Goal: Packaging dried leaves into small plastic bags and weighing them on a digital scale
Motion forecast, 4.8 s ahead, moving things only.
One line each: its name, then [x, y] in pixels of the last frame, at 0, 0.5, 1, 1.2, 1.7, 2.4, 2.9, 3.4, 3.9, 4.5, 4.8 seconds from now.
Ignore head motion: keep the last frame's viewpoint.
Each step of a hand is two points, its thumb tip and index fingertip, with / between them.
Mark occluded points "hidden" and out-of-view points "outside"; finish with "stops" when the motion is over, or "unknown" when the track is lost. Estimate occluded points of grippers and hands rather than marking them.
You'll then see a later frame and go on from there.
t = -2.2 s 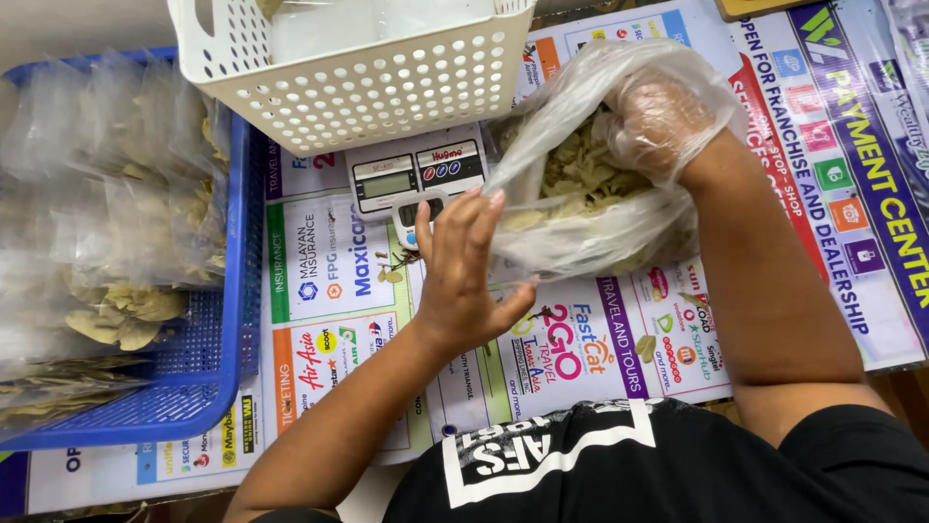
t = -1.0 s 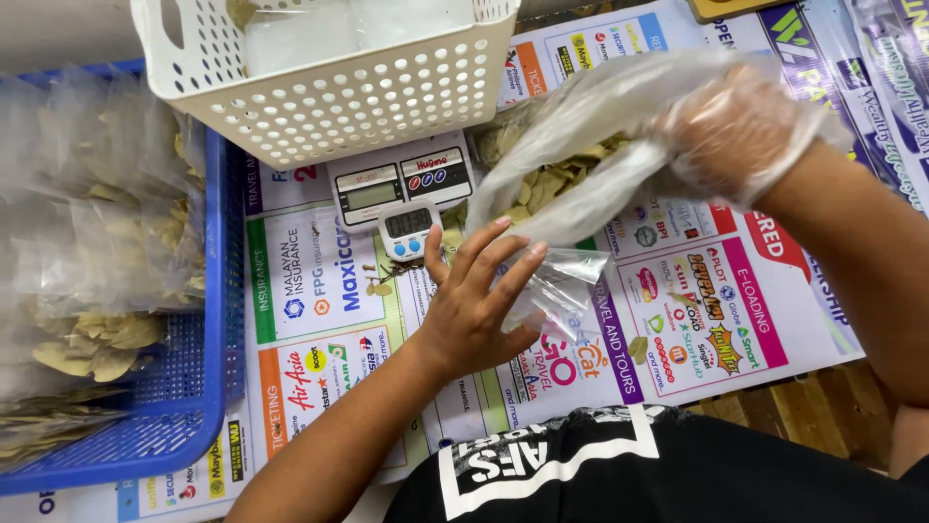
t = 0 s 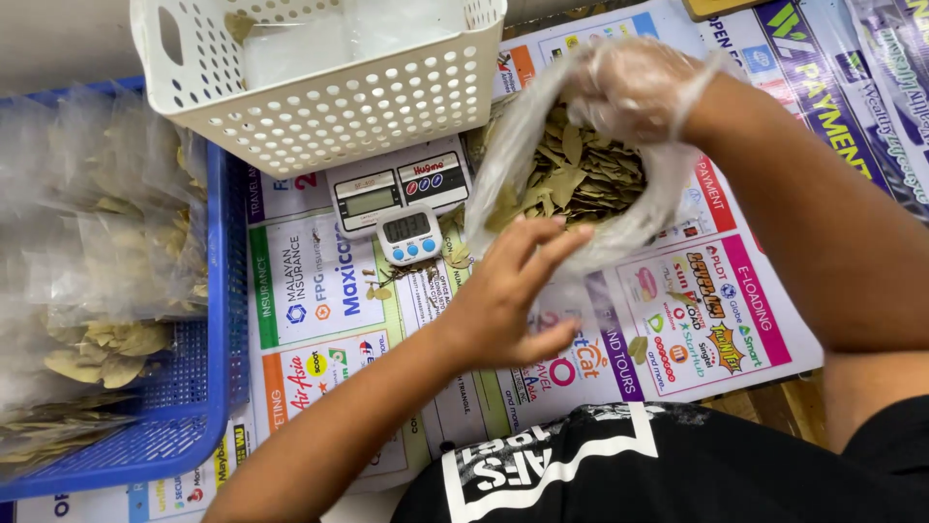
small clear plastic bag: [563, 291] [539, 238] [526, 222] [529, 229] [529, 223] [532, 220] [530, 212] stops
handful of dried leaves: hidden hidden [591, 139] [598, 133] [594, 109] [541, 198] [535, 190] [528, 190] [534, 176] hidden hidden
left hand: [577, 321]/[589, 234] [550, 256]/[517, 155] [546, 259]/[498, 165] [552, 265]/[500, 164] [552, 259]/[493, 162] [564, 265]/[487, 154] [497, 211]/[504, 186] [494, 209]/[501, 172] [501, 219]/[513, 186] [517, 225]/[522, 190] [503, 216]/[517, 180]
right hand: [580, 101]/[564, 108] [586, 172]/[596, 128] [615, 155]/[590, 129] [621, 145]/[595, 127] [595, 132]/[596, 89] [556, 207]/[519, 174] [568, 180]/[568, 175] [561, 190]/[555, 186] [537, 151]/[545, 144] [540, 195]/[512, 158] [567, 208]/[564, 203]

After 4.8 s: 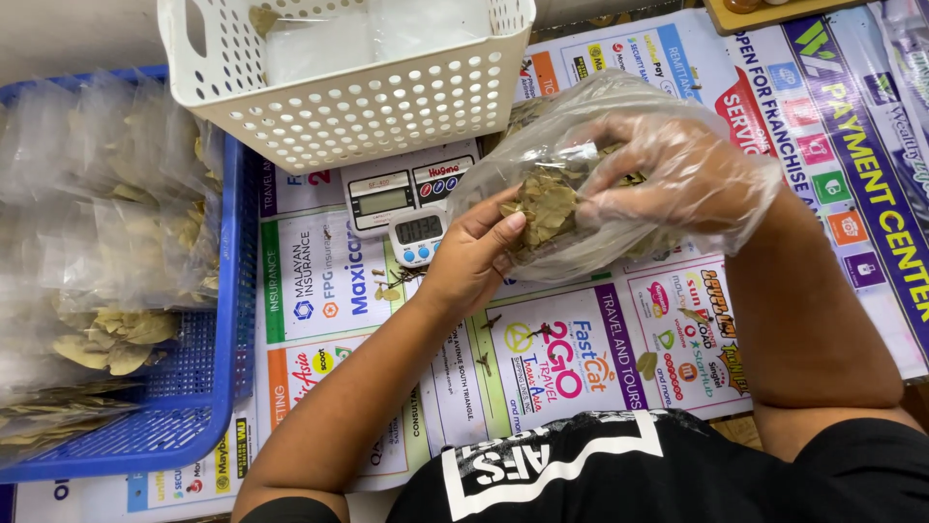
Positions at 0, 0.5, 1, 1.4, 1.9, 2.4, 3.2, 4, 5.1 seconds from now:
small clear plastic bag: [541, 215] [545, 211] [546, 225] [542, 225] [520, 210] [520, 209] [530, 216] stops
handful of dried leaves: hidden hidden hidden hidden hidden [637, 142] [646, 122] [551, 201] hidden
left hand: [520, 218]/[535, 183] [509, 213]/[530, 186] [547, 240]/[552, 224] [534, 237]/[550, 225] [510, 214]/[523, 182] [509, 214]/[526, 182] [523, 227]/[544, 193] [531, 225]/[533, 216] [510, 226]/[522, 189]
right hand: [586, 213]/[582, 209] [594, 194]/[565, 145] [560, 225]/[540, 167] [584, 193]/[574, 167] [633, 164]/[626, 161] [648, 157]/[664, 159] [688, 203]/[650, 133] [575, 202]/[578, 185] [596, 201]/[592, 193]

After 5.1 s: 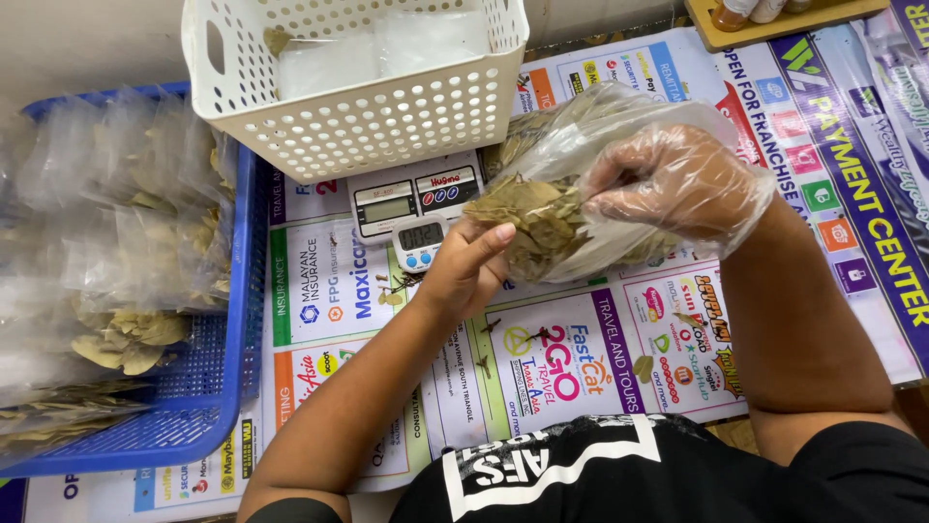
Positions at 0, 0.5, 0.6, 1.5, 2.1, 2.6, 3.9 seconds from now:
small clear plastic bag: [534, 225] [535, 249] [521, 238] outside [45, 394] [28, 429] [130, 290]
left hand: [510, 231]/[522, 197] [518, 263]/[534, 224] [497, 255]/[514, 232] outside [35, 379]/[40, 382] [14, 386]/[9, 389] [220, 291]/[216, 239]
right hand: [592, 208]/[588, 200] [582, 230]/[569, 220] [587, 215]/[570, 194] [621, 191]/[607, 132] [627, 182]/[604, 129] [626, 185]/[609, 132] [621, 200]/[598, 146]

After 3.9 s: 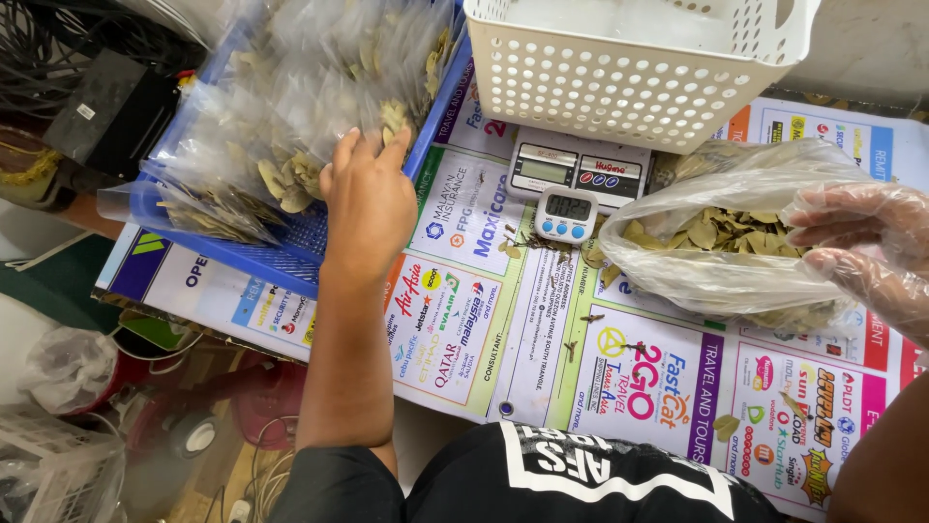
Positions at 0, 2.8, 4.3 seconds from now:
small clear plastic bag: [348, 138] [389, 120] [389, 120]
right hand: [804, 262]/[808, 199] [863, 267]/[851, 207] [798, 238]/[811, 213]

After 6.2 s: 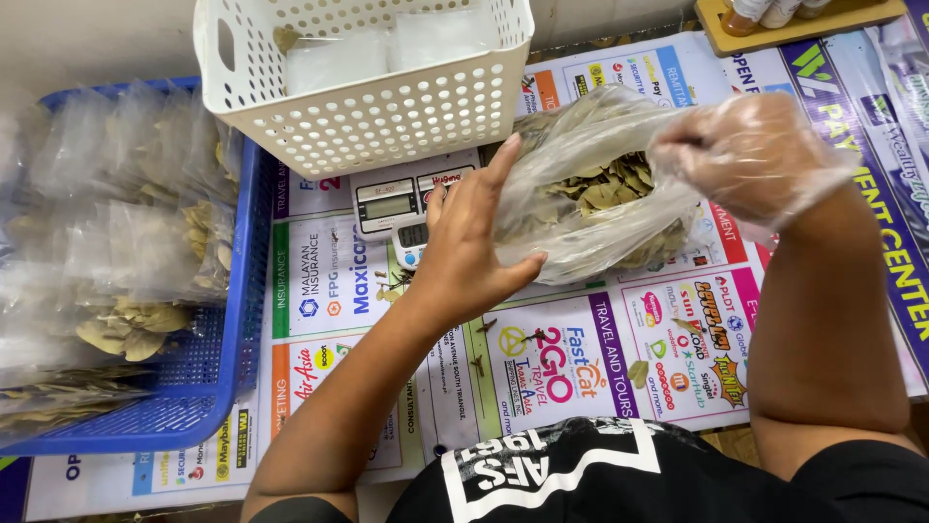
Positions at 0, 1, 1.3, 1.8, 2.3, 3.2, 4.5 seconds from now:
small clear plastic bag: [530, 218] [544, 224] [540, 220] [536, 220] [540, 220] [560, 224] [567, 228]
handful of dried leaves: hidden hidden [619, 146] [617, 127] [610, 188] [599, 170] [567, 218]
left hand: [545, 260]/[517, 142] [556, 271]/[536, 164] [554, 268]/[530, 161] [550, 270]/[524, 157] [553, 268]/[522, 154] [555, 262]/[542, 154] [543, 267]/[556, 164]
right hand: [657, 152]/[647, 153] [610, 140]/[622, 131] [627, 149]/[624, 133] [646, 170]/[635, 141] [618, 203]/[595, 175] [599, 185]/[603, 193] [582, 235]/[540, 210]

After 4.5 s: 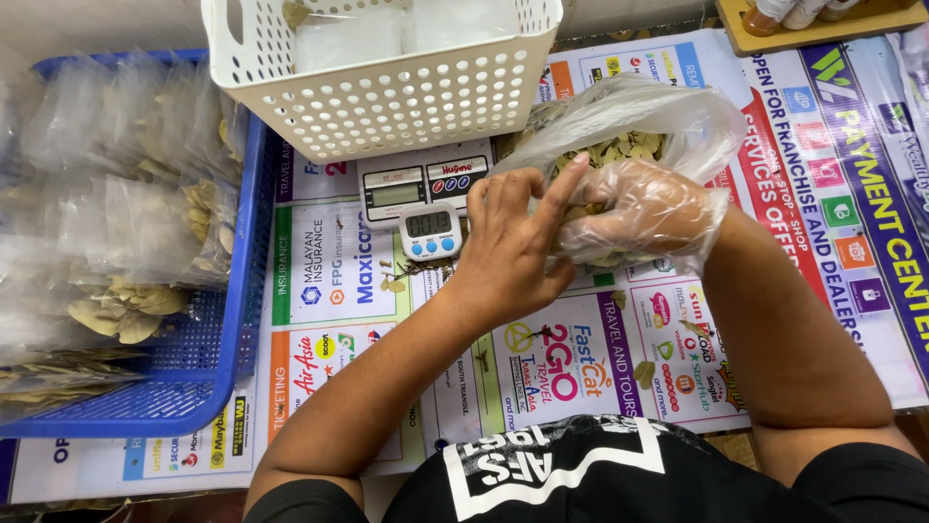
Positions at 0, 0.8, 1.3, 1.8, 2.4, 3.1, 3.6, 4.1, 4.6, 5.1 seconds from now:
small clear plastic bag: [584, 225] [569, 216] [566, 216] [561, 211] [559, 212] [562, 212] [579, 223] stops
handful of dried leaves: hidden hidden hidden [629, 148] [646, 120] [608, 168] [584, 198] [588, 171] [578, 196] hidden
left hand: [555, 264]/[577, 158] [567, 256]/[548, 152] [562, 254]/[542, 151] [561, 252]/[537, 147] [567, 262]/[529, 144] [563, 250]/[537, 146] [569, 262]/[559, 156] [544, 204]/[563, 173] [557, 224]/[573, 201] [565, 233]/[582, 211]
right hand: [599, 233]/[556, 205] [623, 176]/[607, 161] [584, 152]/[620, 120] [641, 145]/[642, 121] [666, 120]/[692, 102] [611, 180]/[621, 162] [596, 208]/[588, 197] [605, 175]/[610, 156] [601, 195]/[602, 163] [599, 211]/[594, 172]

